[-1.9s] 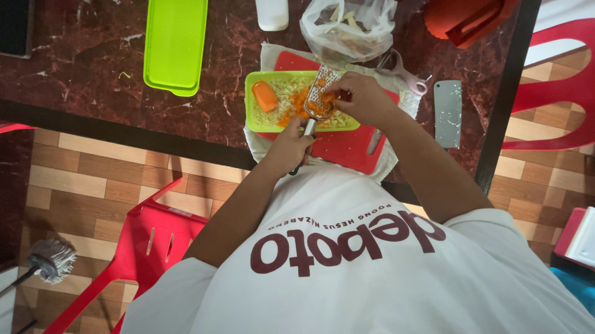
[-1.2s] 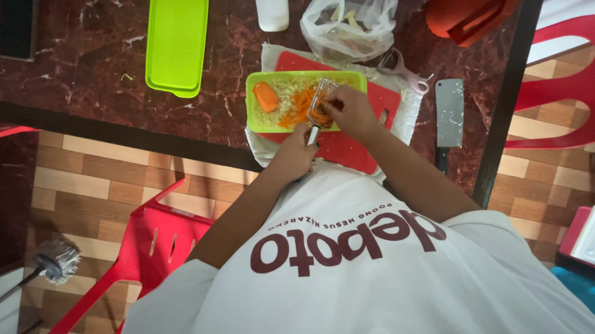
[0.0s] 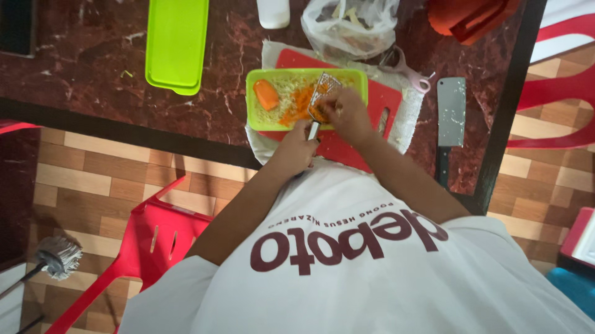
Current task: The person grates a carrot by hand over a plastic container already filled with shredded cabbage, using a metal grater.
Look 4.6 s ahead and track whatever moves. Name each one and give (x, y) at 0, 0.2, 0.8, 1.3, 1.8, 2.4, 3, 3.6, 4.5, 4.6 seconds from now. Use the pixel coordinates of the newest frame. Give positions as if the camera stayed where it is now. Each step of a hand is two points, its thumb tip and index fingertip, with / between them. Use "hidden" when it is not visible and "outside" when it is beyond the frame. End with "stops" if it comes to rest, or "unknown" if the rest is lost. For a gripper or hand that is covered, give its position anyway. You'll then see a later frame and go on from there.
metal hand grater: (320, 104) (318, 101) (318, 98) (313, 98) (316, 91) (313, 95) (314, 86) (322, 85) (309, 89) (310, 95)
small carrot stub: (322, 108) (321, 104) (315, 106) (321, 93) (334, 77) (314, 93) (329, 89) (344, 50) (355, 77) (358, 72)
left hand: (317, 139)/(312, 124) (317, 139)/(313, 125) (317, 137)/(311, 126) (312, 132)/(309, 122) (305, 133)/(300, 120) (306, 131)/(302, 117) (301, 126)/(295, 108) (305, 129)/(300, 111) (292, 124)/(288, 107) (282, 131)/(284, 113)
right hand: (326, 102)/(326, 98) (325, 106)/(323, 98) (324, 107)/(324, 100) (329, 92)/(329, 84) (336, 84)/(338, 75) (318, 92)/(317, 83) (332, 92)/(328, 84) (347, 57)/(348, 49) (355, 82)/(357, 74) (360, 79)/(361, 72)

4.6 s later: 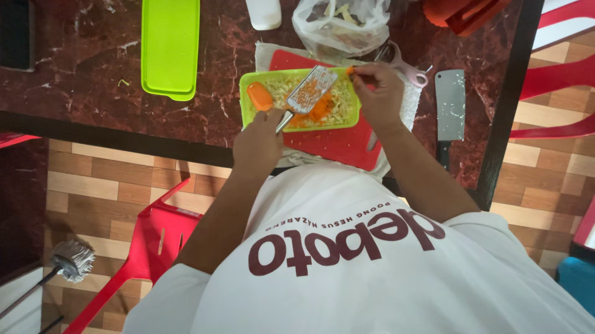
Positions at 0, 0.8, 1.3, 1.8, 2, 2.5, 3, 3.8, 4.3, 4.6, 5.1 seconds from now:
metal hand grater: (306, 96) (301, 107) (307, 96) (296, 99) (299, 101) (295, 107) (296, 114) (307, 102) (307, 94) (314, 101) (311, 112)
small carrot stub: (351, 71) (301, 97) (333, 96) (347, 86) (359, 17) (319, 13) stops
large peeled carrot chunk: (259, 96) (259, 96) (259, 96) (259, 96) (259, 96) (259, 96) (261, 98) (326, 52) (359, 78) (333, 84) (324, 98)
left hand: (279, 133)/(281, 115) (277, 125)/(285, 112) (282, 120)/(270, 106) (269, 130)/(261, 122) (272, 134)/(264, 127) (275, 135)/(265, 129) (280, 137)/(271, 130) (283, 145)/(284, 135) (295, 134)/(298, 129) (303, 138)/(303, 136) (314, 146)/(310, 144)
right hand: (355, 77)/(356, 71) (309, 99)/(307, 93) (337, 102)/(337, 95) (349, 92)/(350, 87) (365, 20)/(366, 19) outside (276, 94)/(257, 93) (333, 69)/(324, 34) (359, 79)/(363, 64) (328, 86)/(326, 73) (315, 100)/(317, 91)

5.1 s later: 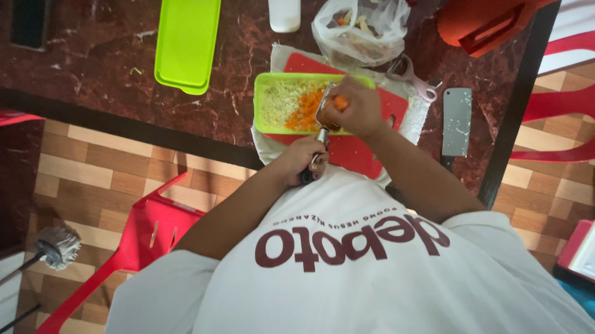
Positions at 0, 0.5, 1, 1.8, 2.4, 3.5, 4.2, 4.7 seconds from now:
metal hand grater: (325, 115) (328, 117) (327, 121) (326, 118) (334, 121) (332, 119) (336, 120) (336, 121)
large peeled carrot chunk: (339, 103) (339, 102) (337, 107) (337, 108) (354, 94) (343, 120) (355, 105) (356, 100)
left hand: (326, 148)/(322, 147) (326, 155)/(326, 149) (327, 162)/(323, 155) stops
right hand: (330, 104)/(334, 95) (330, 101)/(336, 97) (330, 110)/(333, 102) (330, 111)/(333, 105) (348, 89)/(351, 86) (341, 116)/(346, 115) (349, 98)/(353, 98) (349, 96)/(355, 95)

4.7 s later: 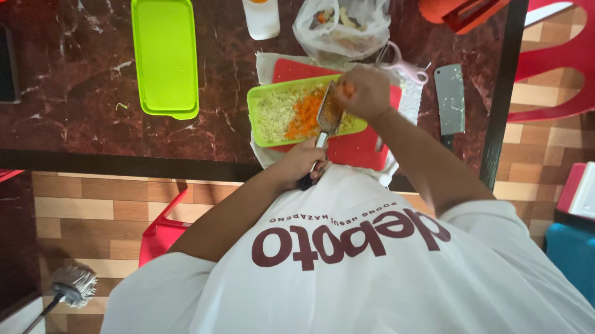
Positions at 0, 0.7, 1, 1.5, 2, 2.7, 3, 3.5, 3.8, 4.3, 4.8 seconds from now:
large peeled carrot chunk: (345, 91) (338, 88) (337, 89) (340, 86) (341, 83) (329, 96) (339, 80) (336, 84) (344, 103) (335, 120) (334, 118)
right hand: (337, 88)/(343, 87) (330, 87)/(335, 81) (330, 85)/(333, 83) (331, 84)/(337, 84) (334, 79)/(337, 79) (320, 94)/(321, 85) (332, 77)/(333, 73) (328, 81)/(334, 73) (345, 118)/(345, 92) (340, 134)/(332, 111) (335, 131)/(330, 111)

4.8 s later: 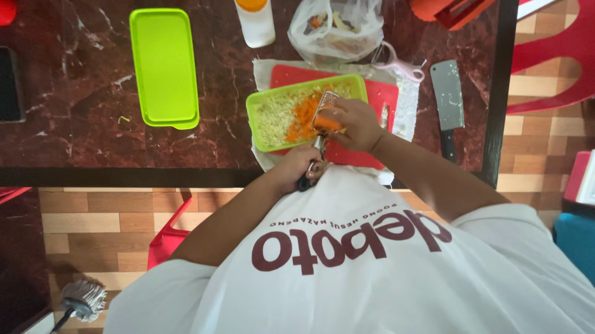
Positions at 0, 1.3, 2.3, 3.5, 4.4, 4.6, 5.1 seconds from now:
metal hand grater: (324, 113) (322, 121) (323, 118) (301, 105) (298, 103) (290, 113) (275, 107)
large peeled carrot chunk: (328, 122) (326, 115) (333, 93) (357, 113) stops
left hand: (321, 157)/(319, 155) (325, 160)/(321, 162) (322, 159)/(321, 154) (288, 140)/(287, 142) (268, 140)/(264, 122) (265, 145)/(258, 138) (259, 145)/(247, 139)
right hand: (331, 135)/(324, 115) (336, 122)/(321, 103) (321, 94)/(327, 85) (354, 106)/(355, 102) stops

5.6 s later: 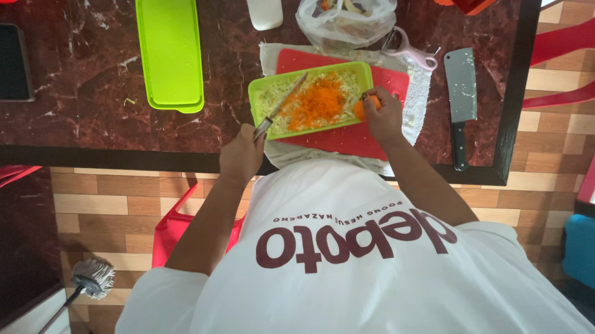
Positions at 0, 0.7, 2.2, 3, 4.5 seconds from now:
metal hand grater: (282, 102) (278, 102) (323, 109) (329, 106) (322, 109)
large peeled carrot chunk: (366, 107) (366, 107) (334, 87) (346, 82) (332, 97)
left hand: (263, 136)/(252, 135) (262, 135)/(251, 134) (318, 143)/(315, 135) (317, 152)/(317, 138) (319, 149)/(317, 134)
right hand: (367, 100)/(368, 96) (366, 98)/(367, 96) (322, 93)/(329, 79) (337, 84)/(340, 73) (323, 100)/(322, 90)

